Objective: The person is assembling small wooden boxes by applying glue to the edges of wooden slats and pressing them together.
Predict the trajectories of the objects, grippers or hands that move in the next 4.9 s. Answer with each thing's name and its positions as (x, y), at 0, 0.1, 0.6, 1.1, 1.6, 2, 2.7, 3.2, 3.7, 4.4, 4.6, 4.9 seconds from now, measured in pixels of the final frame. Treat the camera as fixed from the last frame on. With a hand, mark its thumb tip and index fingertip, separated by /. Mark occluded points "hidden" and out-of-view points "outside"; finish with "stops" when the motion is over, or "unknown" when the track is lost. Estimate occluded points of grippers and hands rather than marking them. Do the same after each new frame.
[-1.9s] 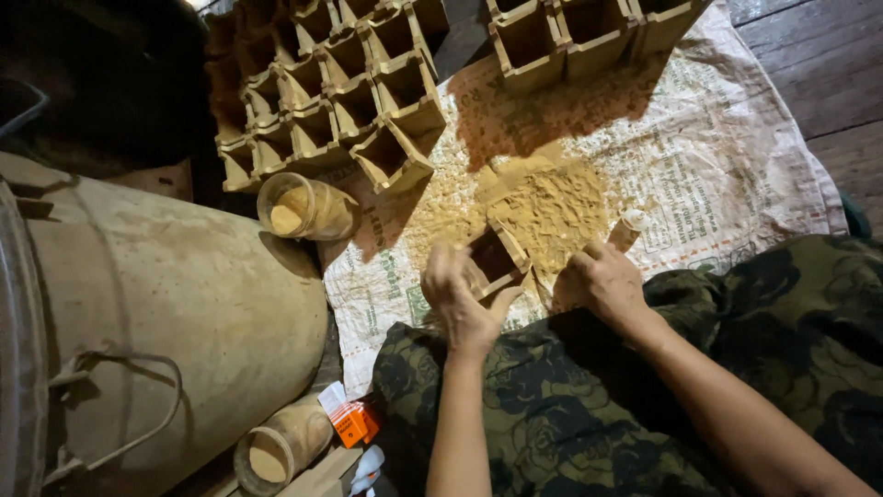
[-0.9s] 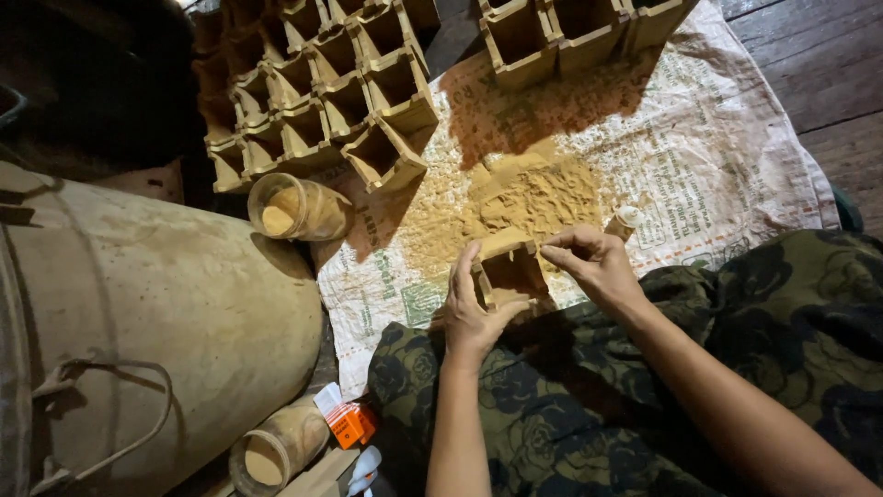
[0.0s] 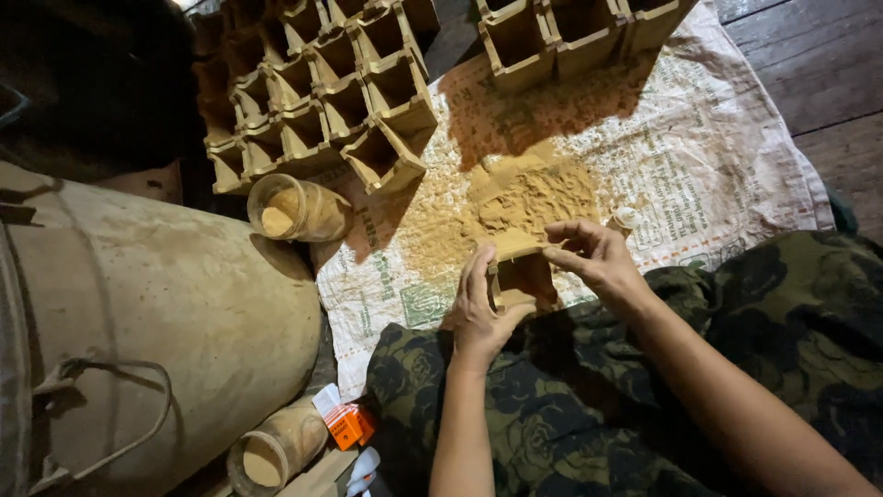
small open wooden box: (519, 273) (518, 272) (517, 278) (511, 274) (498, 273) (502, 274) (509, 275) (504, 283) (505, 283) (505, 282) (507, 283) (503, 275)
left hand: (537, 307)/(494, 251) (534, 303)/(488, 248) (534, 309)/(488, 252) (528, 301)/(477, 247) (527, 303)/(461, 241) (524, 300)/(465, 245) (528, 303)/(474, 254) (527, 299)/(485, 255) (519, 303)/(492, 259) (514, 296)/(487, 259) (515, 303)/(489, 259) (514, 294)/(475, 253)
right hand: (540, 253)/(544, 228) (538, 257)/(541, 236) (537, 254)/(546, 226) (526, 247)/(535, 226) (565, 271)/(566, 262) (575, 253)/(579, 250) (579, 244)/(580, 249) (505, 267)/(505, 266) (514, 274)/(499, 276) (513, 276)/(495, 268) (519, 277)/(500, 281) (523, 278)/(506, 281)

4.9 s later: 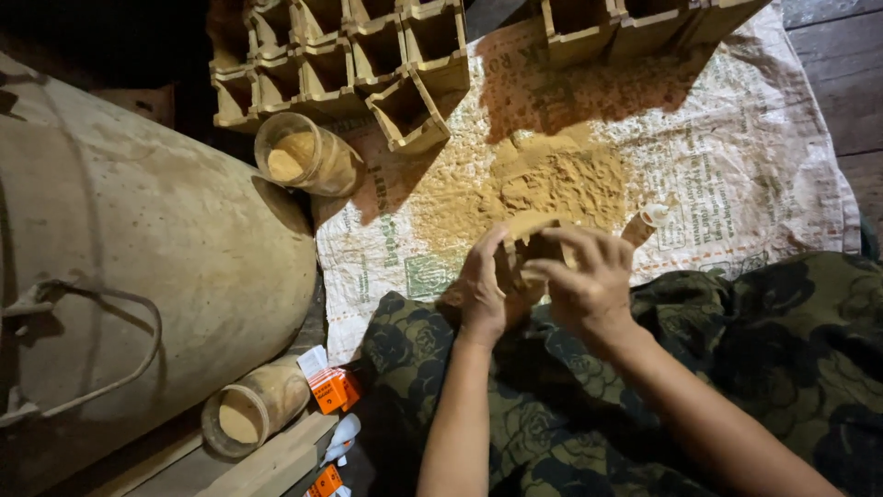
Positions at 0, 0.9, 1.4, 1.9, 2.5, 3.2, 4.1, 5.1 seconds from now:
small open wooden box: (530, 257) (516, 244) (514, 244) (516, 243) (518, 242) (516, 241) (528, 240) (527, 241)
left hand: (538, 278)/(505, 229) (539, 276)/(480, 209) (537, 273)/(478, 207) (538, 274)/(487, 205) (538, 272)/(484, 204) (537, 275)/(478, 207) (551, 266)/(494, 214) (531, 266)/(491, 213)
right hand: (551, 263)/(532, 263) (587, 266)/(592, 263) (562, 262)/(563, 262) (551, 263)/(558, 254) (554, 259)/(555, 247) (587, 256)/(582, 250) (536, 266)/(538, 274) (538, 286)/(521, 282)

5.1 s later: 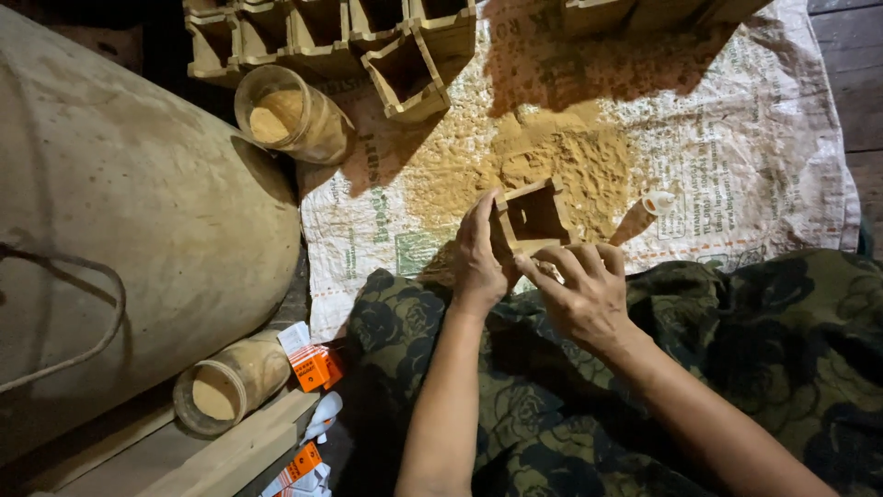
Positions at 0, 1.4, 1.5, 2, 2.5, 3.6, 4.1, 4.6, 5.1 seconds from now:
small white glue bottle: (660, 203) (660, 203) (660, 203) (660, 203) (660, 203) (663, 208) (654, 227) (609, 259) (607, 261)
right hand: (542, 269)/(524, 264) (532, 255)/(539, 258) (529, 255)/(536, 260) (527, 245)/(524, 243) (535, 246)/(517, 238) (654, 225)/(701, 189) (634, 241)/(664, 207) (611, 267)/(614, 250) (608, 266)/(612, 253)

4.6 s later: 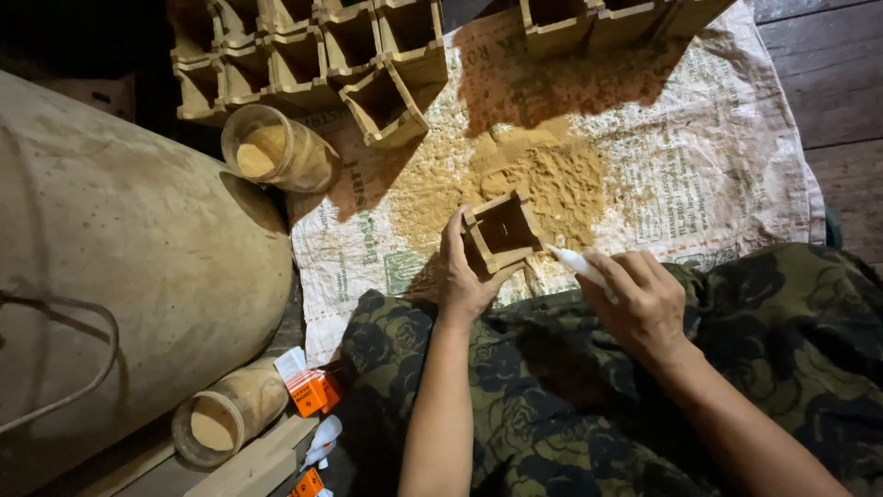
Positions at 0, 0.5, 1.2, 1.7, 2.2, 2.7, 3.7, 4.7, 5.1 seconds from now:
small open wooden box: (501, 233) (501, 233) (501, 233) (500, 232) (501, 233) (501, 232) (518, 238) stops
small white glue bottle: (582, 268) (578, 269) (574, 270) (572, 271) (572, 272) (571, 273) (572, 223) (576, 222) (548, 230)
left hand: (522, 264)/(463, 204) (524, 266)/(462, 205) (523, 264)/(463, 203) (524, 266)/(464, 203) (524, 266)/(462, 205) (524, 266)/(465, 204) (528, 271)/(476, 205) (528, 273)/(475, 207) (528, 270)/(482, 209)
right hand: (587, 275)/(588, 259) (584, 274)/(586, 262) (582, 274)/(583, 266) (580, 279)/(579, 268) (577, 281)/(577, 270) (576, 282)/(575, 269) (575, 222)/(578, 220) (589, 223)/(582, 219) (565, 232)/(563, 224)

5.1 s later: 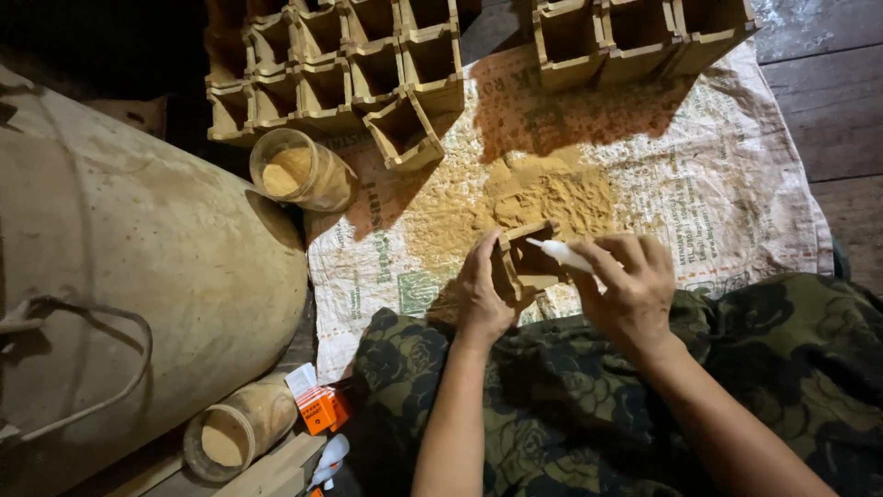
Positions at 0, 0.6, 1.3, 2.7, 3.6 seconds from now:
small open wooden box: (531, 261) (528, 266) (528, 266) (520, 260) (483, 250)
small white glue bottle: (564, 254) (542, 257) (541, 257) (541, 297) (676, 240)
left hand: (540, 292)/(497, 232) (513, 274)/(503, 233) (514, 269)/(503, 234) (528, 290)/(484, 229) (448, 258)/(457, 231)
right hand: (578, 256)/(576, 248) (550, 258)/(552, 249) (554, 255)/(552, 252) (557, 298)/(549, 292) (661, 245)/(672, 242)

